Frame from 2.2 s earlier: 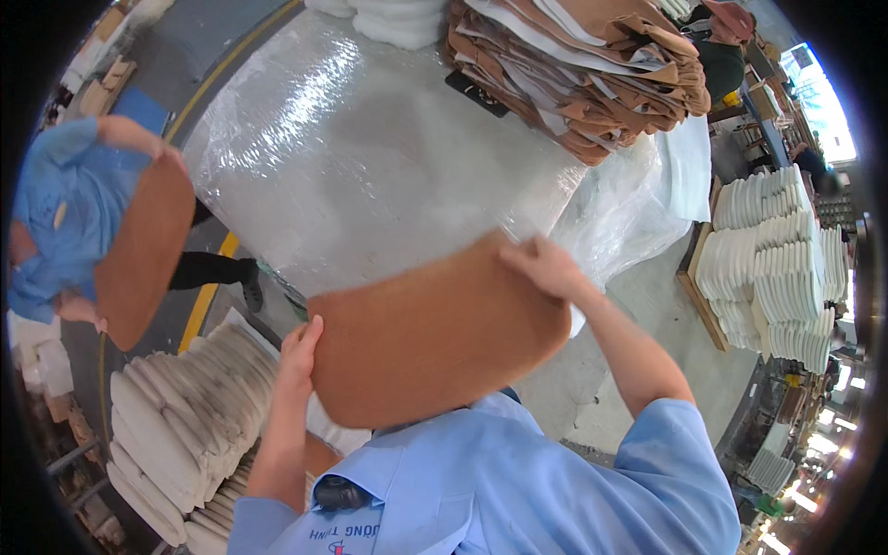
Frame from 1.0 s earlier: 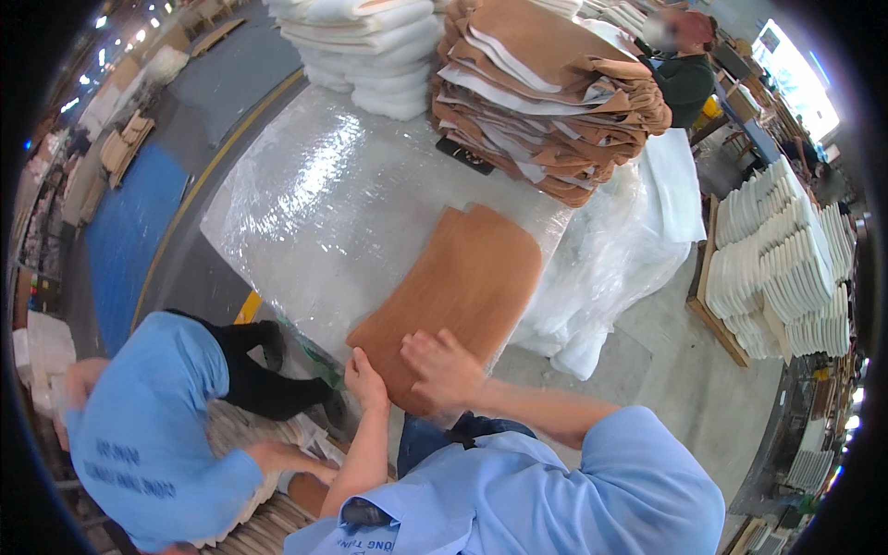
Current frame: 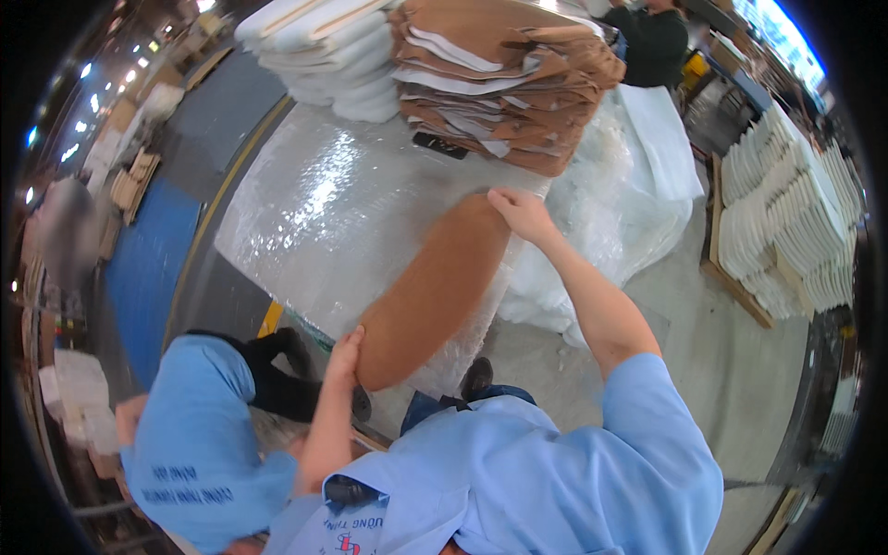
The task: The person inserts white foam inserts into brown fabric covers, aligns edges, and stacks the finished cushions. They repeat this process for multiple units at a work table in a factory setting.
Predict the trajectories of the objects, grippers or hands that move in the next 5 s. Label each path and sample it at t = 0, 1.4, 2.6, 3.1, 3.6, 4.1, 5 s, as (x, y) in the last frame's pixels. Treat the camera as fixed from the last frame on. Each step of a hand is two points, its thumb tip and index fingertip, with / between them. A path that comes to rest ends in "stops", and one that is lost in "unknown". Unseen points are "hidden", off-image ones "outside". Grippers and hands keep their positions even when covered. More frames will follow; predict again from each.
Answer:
brown fabric-covered cushion: (433, 294) (448, 297) (441, 300) (438, 297) (455, 281) (445, 264) (440, 249)
left hand: (363, 323)/(370, 326) (387, 338)/(376, 325) (350, 395)/(354, 366) (381, 387)/(376, 357) (438, 247)/(432, 210) (429, 175)/(437, 159) (431, 161)/(431, 159)
right hand: (489, 194)/(491, 192) (509, 209)/(507, 212) (546, 216)/(517, 214) (499, 216)/(504, 195) (451, 213)/(488, 185) (453, 172)/(458, 171) (434, 174)/(444, 177)

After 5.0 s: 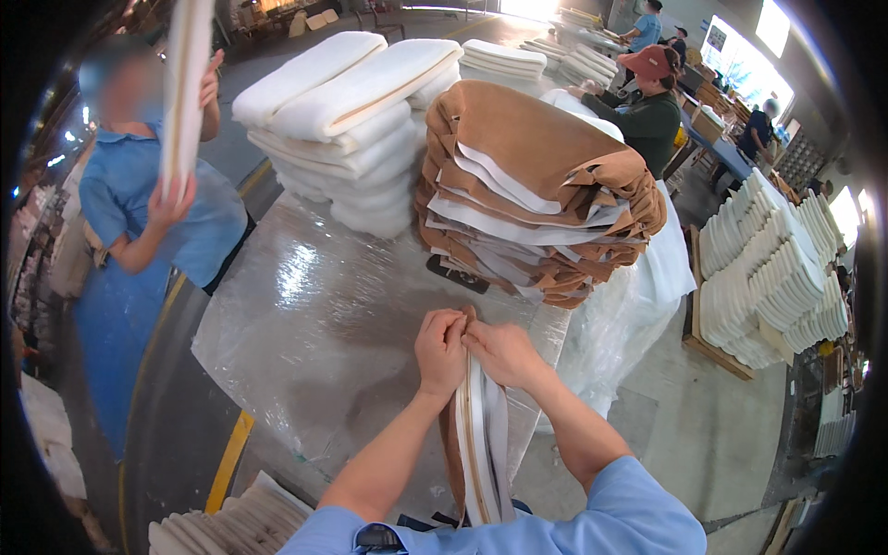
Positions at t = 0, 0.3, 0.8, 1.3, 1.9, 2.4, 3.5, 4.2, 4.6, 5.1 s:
brown fabric-covered cushion: (476, 423) (483, 432) (474, 429) (469, 431) (427, 421) (436, 443) (456, 417) (469, 428) (461, 420) (452, 409)
left hand: (460, 320)/(460, 317) (467, 331)/(466, 329) (447, 336)/(448, 334) (441, 337)/(441, 333) (415, 465)/(420, 458) (316, 450)/(326, 443) (397, 308)/(407, 304) (445, 353)/(410, 320) (399, 335)/(403, 321) (398, 330)/(401, 325)
right hand: (466, 339)/(474, 339) (474, 362)/(477, 356) (468, 307)/(472, 317) (436, 310)/(430, 315) (417, 295)/(419, 298) (540, 400)/(536, 401) (519, 509)/(517, 503) (425, 321)/(417, 308) (422, 324)/(410, 308) (415, 315)/(405, 303)

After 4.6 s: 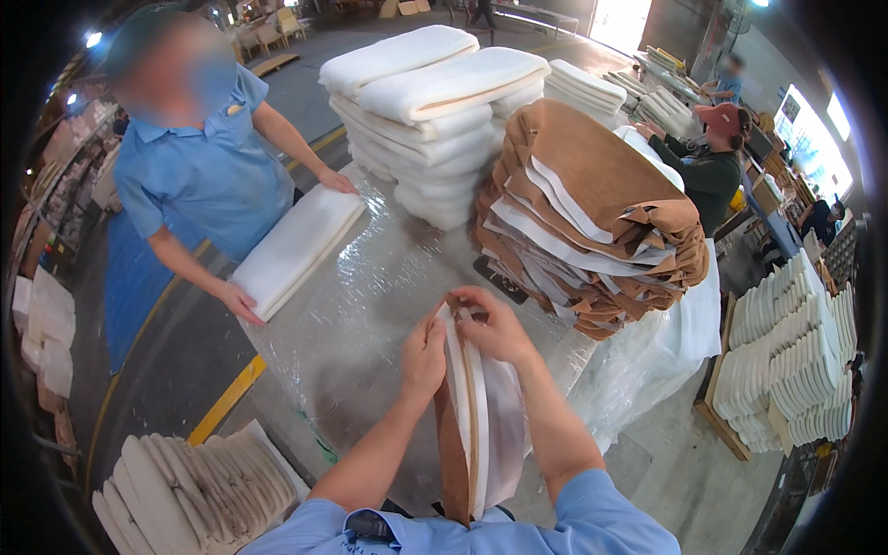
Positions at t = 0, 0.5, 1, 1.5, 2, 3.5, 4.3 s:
brown fabric-covered cushion: (472, 416) (467, 404) (470, 406) (467, 398) (505, 410) (463, 453) (458, 494)
left hand: (438, 321)/(443, 309) (438, 316)/(441, 313) (443, 314)/(445, 309) (453, 324)/(454, 318) (437, 450)/(432, 452) (346, 448)/(371, 448) (411, 473)/(403, 456)
right hand: (462, 316)/(455, 298) (457, 306)/(451, 293) (461, 305)/(456, 294) (462, 312)/(462, 309) (576, 328)/(574, 327) (581, 417)/(556, 424) (479, 464)/(493, 442)

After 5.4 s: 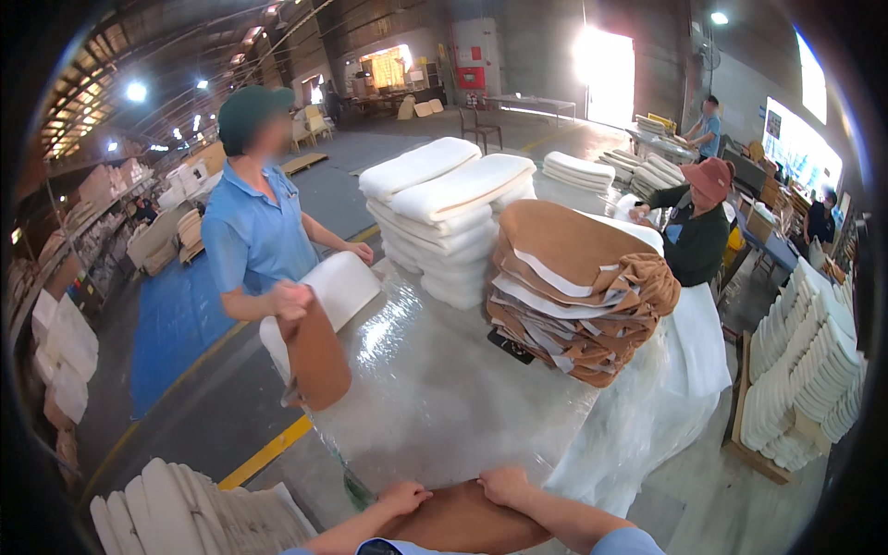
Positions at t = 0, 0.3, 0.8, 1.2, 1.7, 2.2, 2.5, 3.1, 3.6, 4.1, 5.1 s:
brown fabric-covered cushion: (461, 520) (463, 512) (454, 494) (502, 516) (502, 502) (455, 498) (452, 507) (452, 505) (456, 460) (448, 459) (454, 465)
left hand: (437, 492)/(426, 495) (434, 480)/(425, 487) (415, 478)/(409, 482) (410, 485)/(398, 485) (431, 493)/(423, 486) (457, 502)/(454, 492) (430, 523)/(436, 510) (346, 498)/(365, 494) (374, 443)/(364, 446) (376, 451)/(359, 449) (446, 466)/(448, 442)
right hand: (480, 481)/(486, 481) (482, 474)/(489, 476) (480, 475)/(485, 477) (465, 495)/(462, 483) (470, 540)/(450, 504) (470, 535)/(453, 500) (480, 531)/(462, 504) (572, 460)/(545, 466) (516, 421)/(533, 412) (447, 455)/(464, 417) (465, 472)/(463, 445)

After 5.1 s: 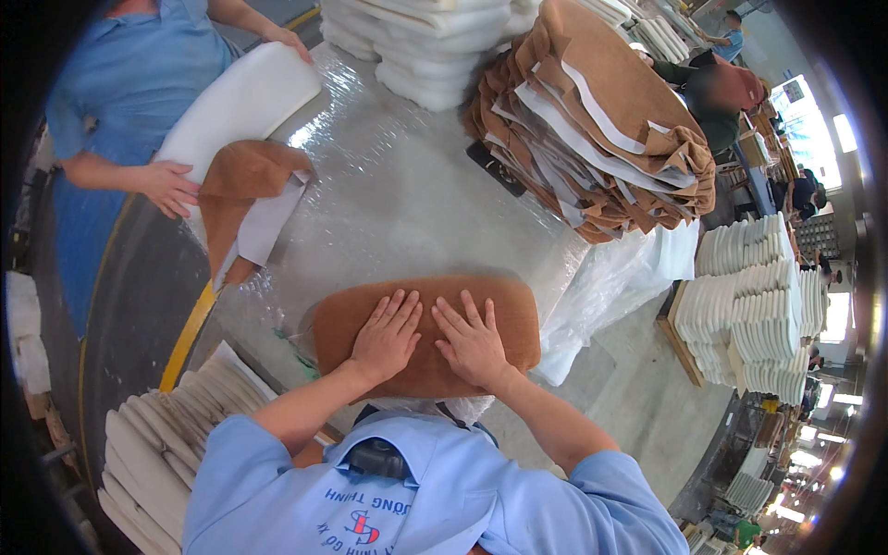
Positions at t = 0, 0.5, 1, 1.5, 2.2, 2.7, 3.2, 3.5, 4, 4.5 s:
brown fabric-covered cushion: (427, 336) (422, 350) (418, 362) (448, 454) (360, 528) (326, 486) (342, 454) (364, 448) (382, 452) (375, 452)
brown fabric-covered cushion: (305, 452) (305, 452) (305, 452) (305, 452) (305, 452) (305, 452) (315, 460) (307, 468) (305, 518) (310, 475)
left hand: (418, 336)/(418, 304) (425, 383)/(420, 351) (372, 380)/(339, 387) (380, 486)/(382, 469) (368, 546)/(369, 535) (384, 520)/(390, 515) (336, 486)/(344, 482) (329, 489)/(330, 482) (301, 516)/(294, 510) (341, 477)/(343, 478)
right hand: (441, 343)/(437, 308) (506, 317)/(509, 284) (494, 272)/(502, 241) (502, 395)/(494, 368) (373, 498)/(361, 478) (338, 457)/(335, 438) (359, 435)/(365, 411) (389, 432)/(396, 409) (415, 440)/(415, 415) (407, 442)/(409, 417)

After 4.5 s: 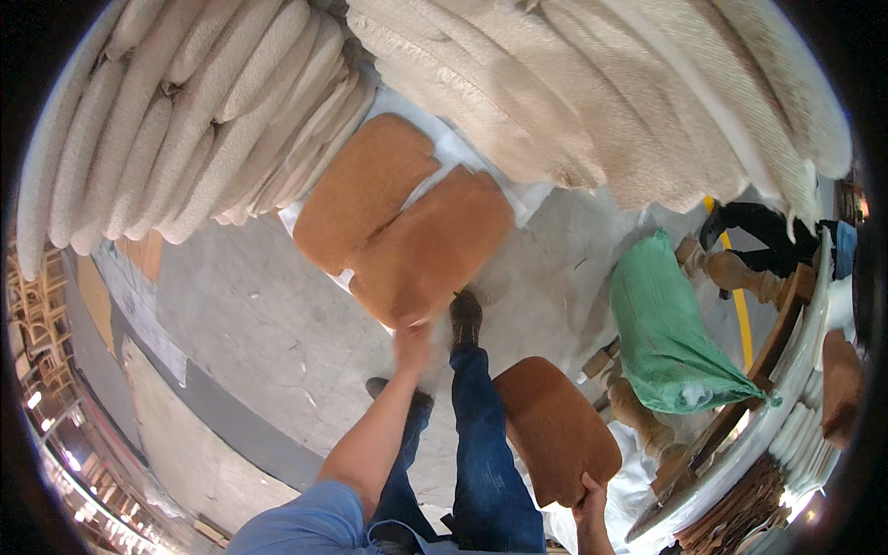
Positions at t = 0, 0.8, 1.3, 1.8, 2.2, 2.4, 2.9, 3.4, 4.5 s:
brown fabric-covered cushion: (558, 430) (545, 420) (536, 418) (557, 388) (450, 232) (442, 193) (437, 190) (438, 195) hidden
brown fabric-covered cushion: (433, 247) (441, 257) (438, 249) (409, 273) (409, 273) (409, 273) (409, 273) (409, 273) hidden
left hand: (443, 317)/(427, 308) (397, 299)/(399, 287) (394, 291)/(391, 283) (400, 339)/(393, 337) (393, 446)/(382, 432) (395, 453)/(385, 443) (397, 450)/(387, 441) (396, 446)/(388, 434) outside/(585, 554)
right hand: (583, 477)/(593, 457) (581, 470)/(597, 449) (573, 469)/(591, 446) (608, 450)/(622, 422) (531, 301)/(533, 277) (502, 233)/(505, 221) (492, 226)/(499, 215) (502, 359)/(514, 347) outside

